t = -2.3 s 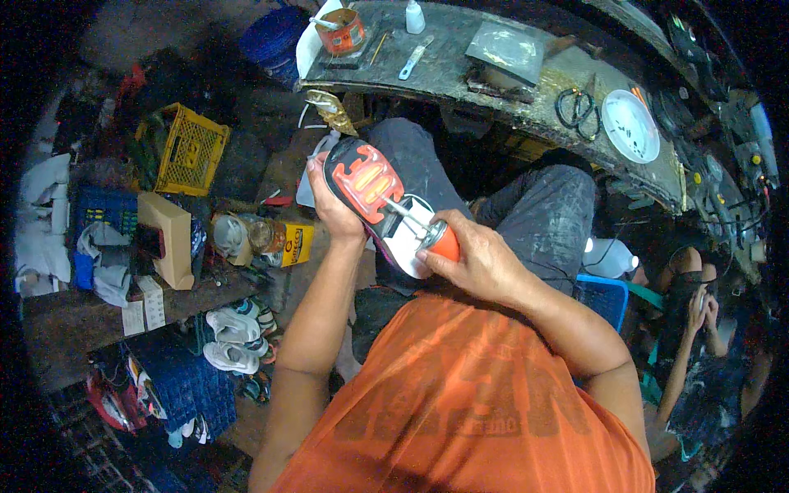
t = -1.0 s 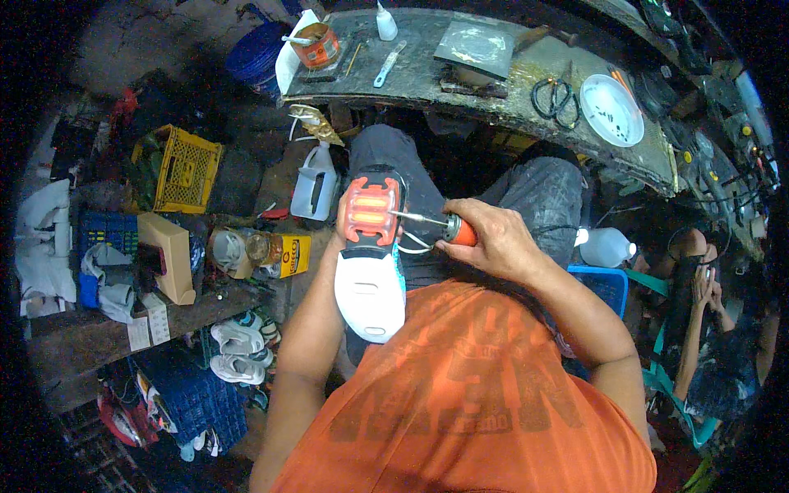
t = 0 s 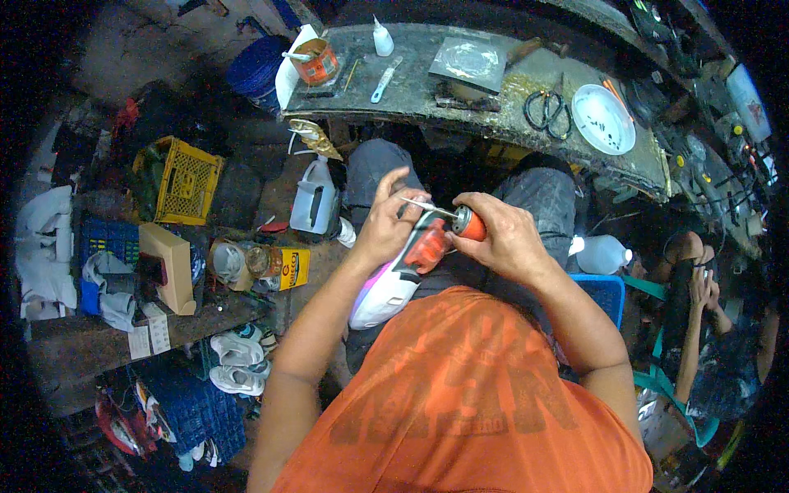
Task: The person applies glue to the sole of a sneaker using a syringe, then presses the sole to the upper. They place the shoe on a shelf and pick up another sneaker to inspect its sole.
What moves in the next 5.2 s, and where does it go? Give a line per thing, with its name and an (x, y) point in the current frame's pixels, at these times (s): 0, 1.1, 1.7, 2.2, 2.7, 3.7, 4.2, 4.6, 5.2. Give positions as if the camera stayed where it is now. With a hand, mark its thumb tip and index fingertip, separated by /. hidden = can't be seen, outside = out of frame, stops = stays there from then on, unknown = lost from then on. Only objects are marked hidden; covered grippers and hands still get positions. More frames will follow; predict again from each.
sneaker with white and orange sole: (401, 271) (410, 270) (390, 264) (384, 255) (389, 209) (470, 204) stops
orange rotary tool with metal tip: (467, 223) (502, 228) (447, 217) (459, 218) (453, 156) (540, 236) (520, 202) (520, 206) (517, 210)
left hand: (418, 202)/(420, 197) (364, 165)/(361, 186) (374, 254)/(376, 231) (349, 202)/(357, 183) (389, 187)/(360, 129) (476, 231)/(464, 180) (475, 218)/(458, 173) (479, 222)/(466, 177) (479, 224)/(466, 179)
right hand: (452, 237)/(460, 201) (483, 238)/(498, 211) (418, 215)/(421, 203) (431, 217)/(443, 204) (421, 176)/(428, 134) (526, 244)/(538, 224) (510, 208)/(520, 197) (511, 210)/(520, 198) (508, 214)/(517, 203)

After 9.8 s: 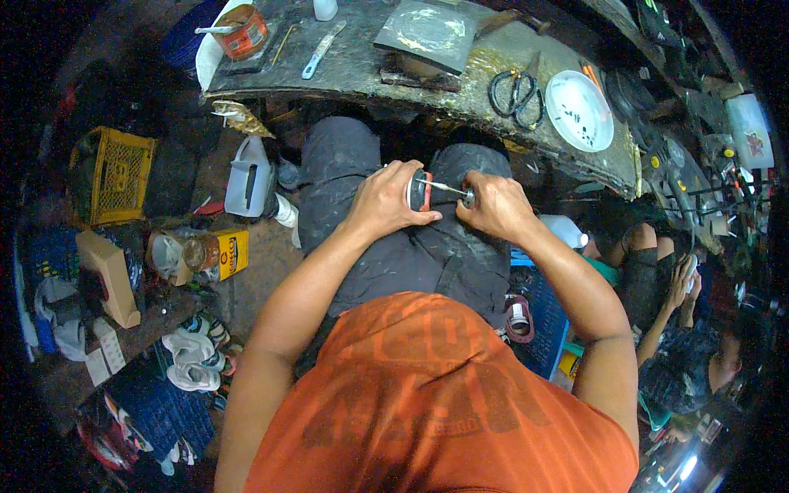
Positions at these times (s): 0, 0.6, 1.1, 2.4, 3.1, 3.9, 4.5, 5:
sneaker with white and orange sole: (419, 191) (418, 191) (414, 190) (395, 256) (425, 217) (422, 193) stops
orange rotary tool with metal tip: (475, 197) (474, 200) (469, 198) (528, 220) (516, 256) (516, 251) (510, 256) (508, 256)
left hand: (434, 217)/(417, 164) (433, 217)/(416, 165) (431, 215)/(412, 164) (464, 219)/(440, 196) (437, 246)/(465, 196) (422, 221)/(463, 189) (430, 227)/(463, 194) (430, 228)/(463, 194)
right hand: (462, 204)/(472, 189) (462, 207)/(473, 193) (458, 203)/(471, 188) (507, 217)/(518, 214) (496, 260)/(510, 250) (504, 251)/(513, 241) (499, 256)/(511, 251) (497, 254)/(509, 248)

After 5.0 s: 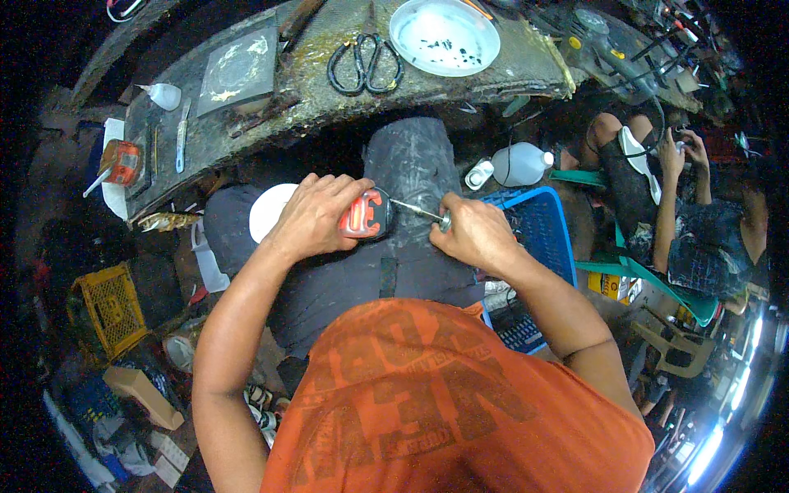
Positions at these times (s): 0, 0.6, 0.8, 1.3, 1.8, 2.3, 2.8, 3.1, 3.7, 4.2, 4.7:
sneaker with white and orange sole: (333, 213) (333, 213) (332, 212) (334, 213) (334, 211) (335, 210) (336, 207) (336, 206) (350, 201) stops
orange rotary tool with metal tip: (451, 223) (450, 221) (449, 221) (448, 219) (449, 221) (451, 224) (451, 224) (451, 225) (452, 210) (455, 210) (478, 212)
left hand: (357, 235)/(370, 188) (351, 239)/(370, 188) (357, 237)/(372, 188) (361, 234)/(372, 189) (357, 234)/(372, 188) (360, 232)/(371, 187) (362, 228)/(370, 185) (365, 225)/(372, 184) (355, 229)/(373, 178) (364, 232)/(385, 183) (368, 231)/(389, 184)
right hand: (437, 228)/(451, 213) (437, 228)/(449, 212) (436, 227)/(450, 212) (435, 226)/(447, 210) (437, 227)/(450, 214) (440, 230)/(449, 213) (439, 231)/(449, 215) (439, 232)/(448, 216) (436, 222)/(444, 205) (440, 222)/(448, 203) (465, 219)/(473, 201)

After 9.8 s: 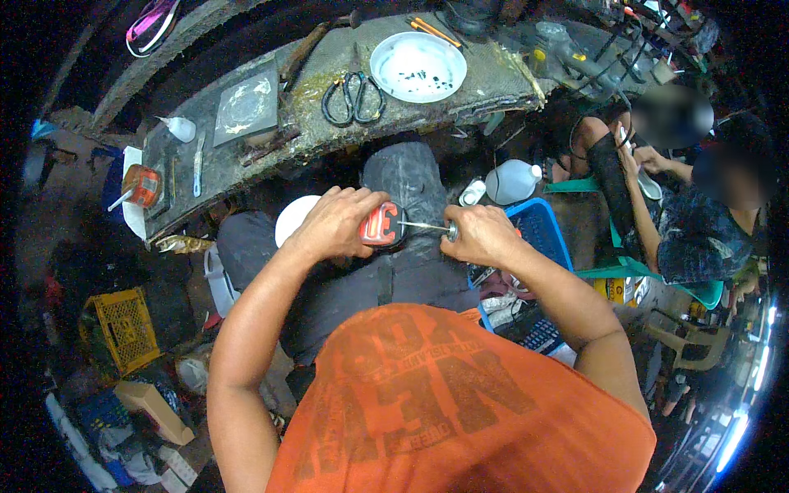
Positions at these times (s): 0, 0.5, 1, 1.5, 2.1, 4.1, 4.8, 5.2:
sneaker with white and orange sole: (351, 223) (353, 222) (316, 266) (292, 286) (284, 280) (242, 301) (278, 307) (319, 237)
orange rotary tool with metal tip: (459, 230) (450, 234) (510, 170) (507, 140) (502, 146) (486, 50) (454, 84) (454, 84)
left hand: (368, 247)/(385, 202) (368, 245)/(384, 199) (321, 305)/(310, 223) (300, 321)/(275, 247) (296, 315)/(271, 243) (276, 330)/(209, 283) (270, 340)/(184, 284) (279, 292)/(260, 278)
right hand: (447, 239)/(455, 223) (436, 244)/(443, 225) (515, 127)/(509, 140) (516, 106)/(512, 114) (502, 113)/(507, 111) (453, 51)/(462, 52) (312, 311)/(268, 234) (369, 238)/(325, 155)

